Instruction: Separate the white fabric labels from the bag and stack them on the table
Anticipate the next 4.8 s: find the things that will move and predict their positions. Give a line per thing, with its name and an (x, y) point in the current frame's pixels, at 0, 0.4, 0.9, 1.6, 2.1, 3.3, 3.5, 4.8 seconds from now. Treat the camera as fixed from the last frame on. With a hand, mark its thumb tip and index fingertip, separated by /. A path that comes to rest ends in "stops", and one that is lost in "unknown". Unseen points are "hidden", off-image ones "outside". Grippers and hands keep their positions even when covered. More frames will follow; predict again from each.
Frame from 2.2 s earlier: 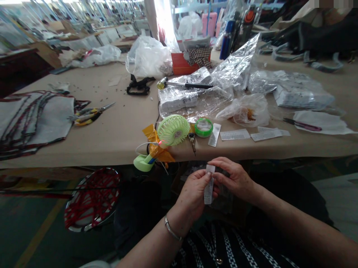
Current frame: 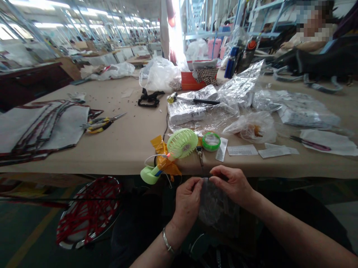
white fabric label: (222, 150) (221, 153) (226, 180) (232, 190) hidden hidden hidden hidden
white fabric label: (242, 150) (242, 150) (242, 150) (238, 171) (233, 190) (232, 193) hidden hidden
white fabric label: hidden hidden (280, 151) (280, 151) (280, 151) (243, 187) (234, 190) (237, 202)
left hand: (203, 181)/(206, 183) (208, 189)/(211, 191) (231, 174)/(229, 176) (235, 179)/(236, 178) (238, 181)/(238, 182) (238, 180)/(239, 183) (237, 181)/(236, 183) (241, 188)/(244, 194)
right hand: (213, 177)/(212, 175) (226, 165)/(221, 161) (236, 195)/(229, 193) (243, 182)/(237, 182) (239, 199)/(235, 203) (245, 200)/(239, 199) (236, 202)/(230, 203) (238, 193)/(227, 185)

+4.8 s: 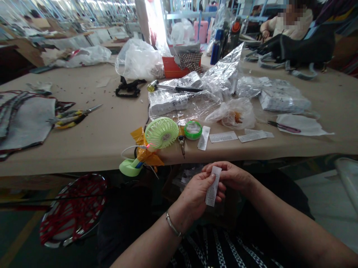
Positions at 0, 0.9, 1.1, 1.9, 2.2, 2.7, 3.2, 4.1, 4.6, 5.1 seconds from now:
white fabric label: (213, 186) (205, 185) (202, 185) (182, 164) (182, 163) (181, 159) hidden hidden hidden hidden
white fabric label: (204, 138) (204, 138) (204, 138) (204, 138) (204, 138) (204, 138) (204, 138) (206, 174) (209, 176) hidden
white fabric label: (224, 137) (224, 137) (224, 137) (224, 137) (224, 137) (224, 137) (224, 137) (224, 137) (223, 143) (215, 174)
left hand: (218, 173)/(221, 178) (211, 172)/(213, 177) (207, 171)/(210, 176) (182, 164)/(187, 165) (182, 163)/(186, 166) (181, 160)/(186, 164) (183, 172)/(187, 170) (210, 161)/(211, 164) (212, 164)/(214, 166) (220, 166)/(220, 167)
right hand: (216, 178)/(207, 171) (212, 173)/(206, 164) (209, 168)/(207, 166) (187, 163)/(187, 166) (187, 162)/(187, 164) (187, 159)/(187, 162) (204, 160)/(203, 159) (216, 162)/(213, 148) (226, 153)/(222, 153) (220, 182)/(216, 186)

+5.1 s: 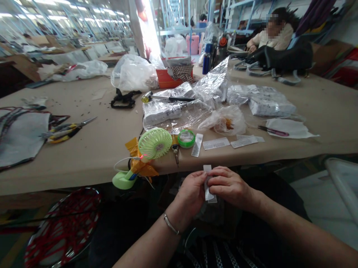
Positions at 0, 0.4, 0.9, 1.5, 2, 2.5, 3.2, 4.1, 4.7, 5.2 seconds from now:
white fabric label: (244, 141) (244, 141) (246, 142) (204, 186) (204, 190) (205, 197) (203, 198) (193, 196) (184, 193) (179, 176)
left hand: (212, 174)/(213, 175) (211, 176)/(212, 176) (209, 176)/(210, 177) (208, 176)/(207, 178) (206, 177)/(210, 179) (209, 185)/(214, 188) (208, 186)/(212, 191) (198, 183)/(200, 187) (187, 182)/(192, 188) (178, 176)/(182, 177)
right hand: (214, 191)/(210, 196) (237, 156)/(237, 144) (248, 152)/(244, 150) (209, 196)/(206, 199) (214, 189)/(211, 177) (207, 179)/(209, 181) (208, 185)/(202, 173) (199, 182)/(195, 170) (187, 178)/(189, 180) (184, 174)/(184, 175)

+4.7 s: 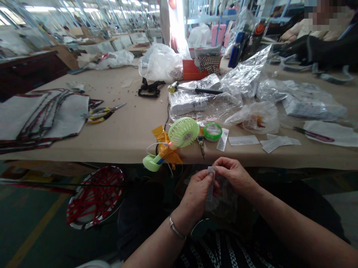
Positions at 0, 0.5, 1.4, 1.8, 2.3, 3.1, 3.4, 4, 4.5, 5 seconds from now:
white fabric label: (211, 182) (206, 165) (204, 159) (205, 165) hidden hidden hidden hidden hidden hidden
white fabric label: (223, 139) (223, 139) (223, 139) (223, 139) (223, 139) (225, 149) (226, 169) (228, 178) hidden hidden
white fabric label: (243, 140) (243, 140) (243, 140) (243, 140) (243, 140) (243, 140) (243, 140) (244, 144) (236, 177) (233, 180)
left hand: (215, 172)/(219, 179) (205, 165)/(208, 167) (202, 160)/(206, 163) (203, 167)/(207, 172) (200, 179)/(203, 177) (223, 169)/(226, 173) (231, 162)/(230, 163) (232, 167)/(232, 168) (240, 162)/(242, 166) (237, 169)/(236, 169)
right hand: (214, 168)/(216, 171) (210, 164)/(210, 165) (208, 160)/(208, 162) (210, 167)/(209, 167) (219, 137)/(216, 131) (232, 163)/(228, 164) (240, 179)/(232, 175) (248, 154)/(244, 154) (241, 185)/(238, 187) (272, 157)/(269, 147)

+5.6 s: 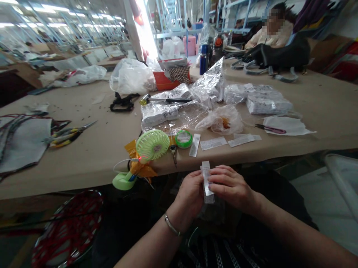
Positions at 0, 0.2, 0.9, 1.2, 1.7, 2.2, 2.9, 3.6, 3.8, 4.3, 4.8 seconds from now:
white fabric label: (207, 179) (202, 183) (201, 188) (202, 193) (199, 204) (194, 198) (185, 197) (175, 174) (175, 172) (174, 170) (176, 177)
left hand: (212, 174)/(213, 173) (208, 175)/(207, 174) (204, 175)/(207, 176) (206, 180)/(210, 184) (204, 193)/(210, 195) (198, 187)/(203, 191) (189, 186)/(193, 189) (174, 174)/(179, 175) (174, 173)/(179, 175) (173, 171)/(179, 173) (175, 178)/(180, 182)
right hand: (216, 191)/(210, 190) (208, 194)/(204, 195) (210, 180)/(208, 172) (201, 176)/(205, 177) (207, 194)/(197, 190) (200, 185)/(194, 172) (186, 179)/(189, 182) (179, 172)/(180, 174) (179, 171)/(180, 173) (179, 169)/(179, 172) (185, 171)/(186, 172)

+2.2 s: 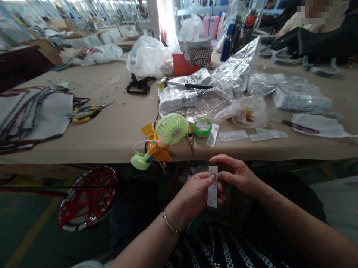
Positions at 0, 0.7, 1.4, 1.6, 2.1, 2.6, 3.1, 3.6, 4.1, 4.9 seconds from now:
white fabric label: (213, 186) (201, 184) (191, 160) (191, 159) (191, 156) (192, 164) hidden hidden hidden hidden
white fabric label: (213, 135) (213, 135) (213, 135) (213, 135) (213, 135) (213, 135) (211, 138) (215, 157) (217, 168) hidden
white fabric label: (233, 136) (233, 136) (233, 136) (233, 136) (233, 136) (233, 136) (233, 136) (233, 136) (232, 140) (217, 169)
left hand: (217, 176)/(221, 181) (206, 174)/(210, 178) (191, 160)/(196, 163) (191, 160)/(196, 162) (190, 157)/(195, 161) (192, 165)/(196, 169) (202, 171)/(205, 173) (220, 152)/(220, 154) (219, 158)/(221, 159) (222, 160)/(222, 161)
right hand: (218, 175)/(212, 161) (204, 167)/(205, 170) (196, 159)/(196, 161) (196, 158)/(197, 161) (196, 156)/(196, 159) (203, 159)/(203, 160) (216, 151)/(210, 150) (222, 167)/(217, 160) (234, 150)/(230, 149) (241, 158)/(240, 144)

